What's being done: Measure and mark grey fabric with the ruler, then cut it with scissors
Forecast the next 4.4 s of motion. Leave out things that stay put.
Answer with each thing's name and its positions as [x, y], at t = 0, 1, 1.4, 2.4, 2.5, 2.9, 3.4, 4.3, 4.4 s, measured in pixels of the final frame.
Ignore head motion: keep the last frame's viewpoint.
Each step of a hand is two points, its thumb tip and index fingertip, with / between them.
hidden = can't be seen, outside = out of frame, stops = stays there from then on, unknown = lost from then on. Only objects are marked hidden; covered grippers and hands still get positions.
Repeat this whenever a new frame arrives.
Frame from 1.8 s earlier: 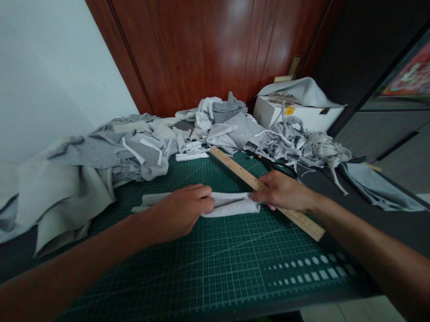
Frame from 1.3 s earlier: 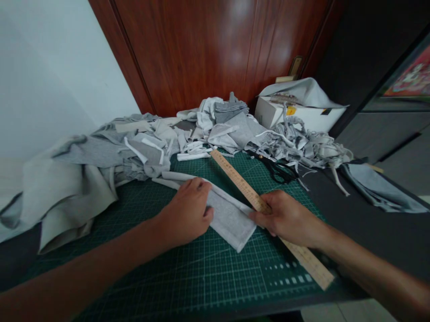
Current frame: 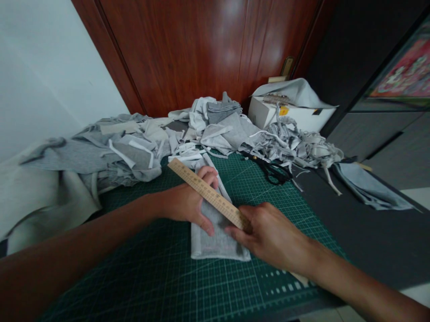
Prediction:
wooden ruler: [232, 214] [257, 189] [258, 194] [258, 194] [258, 194] [258, 194] [258, 194] [258, 194] [258, 177]
grey fabric piece with curled edges: [215, 215] [217, 215] [213, 219] [191, 208] [189, 211] [213, 217] [259, 252] [270, 242] [280, 242]
left hand: [214, 239]/[219, 193] [228, 230]/[222, 206] [235, 257]/[225, 206] [181, 199]/[194, 202] [183, 196]/[194, 203] [193, 181]/[201, 186] [259, 220]/[269, 206] [264, 241]/[264, 227] [271, 241]/[268, 229]
right hand: [230, 230]/[246, 236] [251, 186]/[267, 183] [224, 236]/[221, 232] [187, 256]/[196, 240] [210, 200]/[206, 184] [224, 218]/[243, 230] [251, 204]/[256, 215] [252, 195]/[250, 197] [264, 195]/[259, 195]

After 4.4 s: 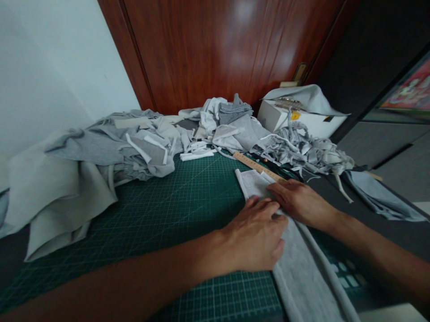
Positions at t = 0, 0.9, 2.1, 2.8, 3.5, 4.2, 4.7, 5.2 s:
wooden ruler: [275, 178] [291, 182] [291, 182] [291, 182] [291, 182] [291, 182] [299, 184] [300, 179]
grey fabric piece with curled edges: [292, 243] [284, 238] [280, 233] [282, 218] [278, 217] stops
left hand: [285, 242]/[282, 230] [260, 210]/[258, 207] [244, 202]/[244, 187] [256, 207]/[253, 207] [253, 204]/[242, 194] [249, 209]/[241, 179] [252, 163]/[259, 168] [252, 160]/[259, 162]
right hand: [275, 196]/[270, 197] [253, 194]/[248, 194] [248, 190]/[251, 189] [248, 183]/[248, 178] [247, 178]/[240, 170] [236, 194]/[234, 168] [235, 194]/[236, 176] [236, 193]/[233, 170]

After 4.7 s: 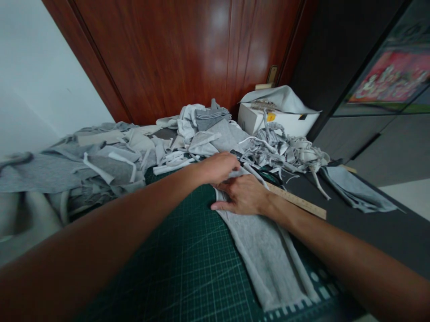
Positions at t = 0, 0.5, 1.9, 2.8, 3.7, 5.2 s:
wooden ruler: [275, 191] [277, 185] [232, 227] [251, 226] [250, 216] [234, 223]
left hand: [229, 171]/[238, 175] [230, 168]/[239, 169] [220, 174]/[227, 170] [222, 181]/[228, 180] [215, 192]/[221, 187] [216, 199]/[219, 177]
right hand: [211, 209]/[214, 186] [212, 207]/[211, 180] [213, 204]/[221, 178] [223, 196]/[226, 188] [228, 185]/[228, 177] [222, 238]/[213, 182]

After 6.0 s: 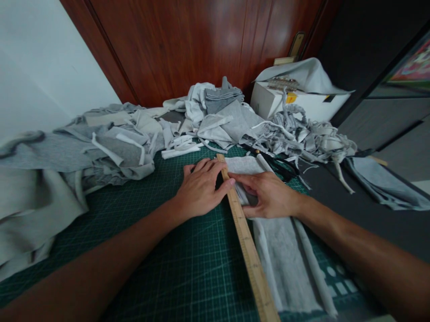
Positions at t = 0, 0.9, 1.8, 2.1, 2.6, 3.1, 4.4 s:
wooden ruler: [241, 222] [230, 223] [239, 222] [240, 221] [239, 222] [244, 217] [254, 203]
left hand: [232, 181]/[228, 170] [223, 316]/[257, 296] outside/[291, 321] outside/[295, 319] outside outside [251, 231]/[237, 226]
right hand: [237, 211]/[227, 181] [235, 198]/[226, 175] [245, 200]/[223, 191] [241, 195]/[231, 188] [228, 192]/[236, 189] [230, 188]/[239, 192] [241, 170]/[241, 165]

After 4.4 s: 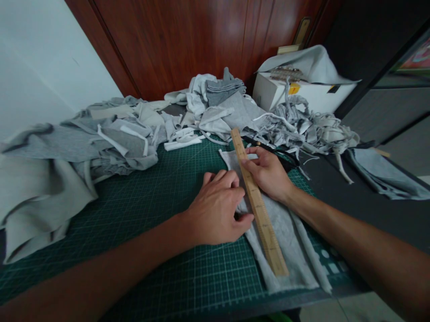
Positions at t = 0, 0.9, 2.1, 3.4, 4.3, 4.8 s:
wooden ruler: [253, 191] [250, 207] [247, 209] [248, 208] [239, 214] [237, 215]
grey fabric piece with curled edges: [274, 215] [270, 218] [272, 219] [272, 220] [269, 221] [269, 223]
left hand: [250, 216]/[236, 211] [232, 225]/[234, 210] [224, 178]/[235, 167] [244, 187]/[240, 173] [235, 190]/[234, 174] [234, 190]/[235, 173]
right hand: [240, 160]/[241, 156] [236, 170]/[235, 160] [238, 171]/[237, 168] [246, 166]/[243, 159] [240, 173]/[239, 174] [242, 175]/[238, 168]

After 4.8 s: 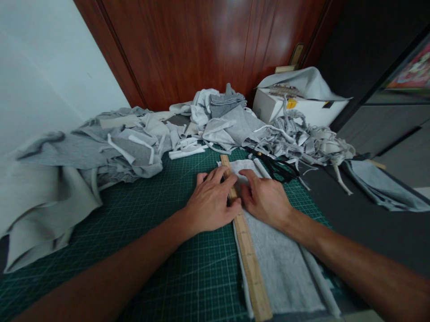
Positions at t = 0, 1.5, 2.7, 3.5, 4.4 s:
wooden ruler: [241, 224] [237, 223] [238, 225] [237, 212] [236, 208]
grey fabric piece with curled edges: [272, 233] [272, 232] [272, 232] [270, 219] [268, 218]
left hand: [237, 198]/[238, 182] [235, 200]/[236, 180] [243, 236]/[238, 179] [241, 228]/[235, 173] [239, 224]/[235, 171]
right hand: [245, 184]/[241, 177] [247, 185]/[250, 182] [249, 185]/[254, 184] [248, 179]/[253, 177] [245, 181]/[244, 174]

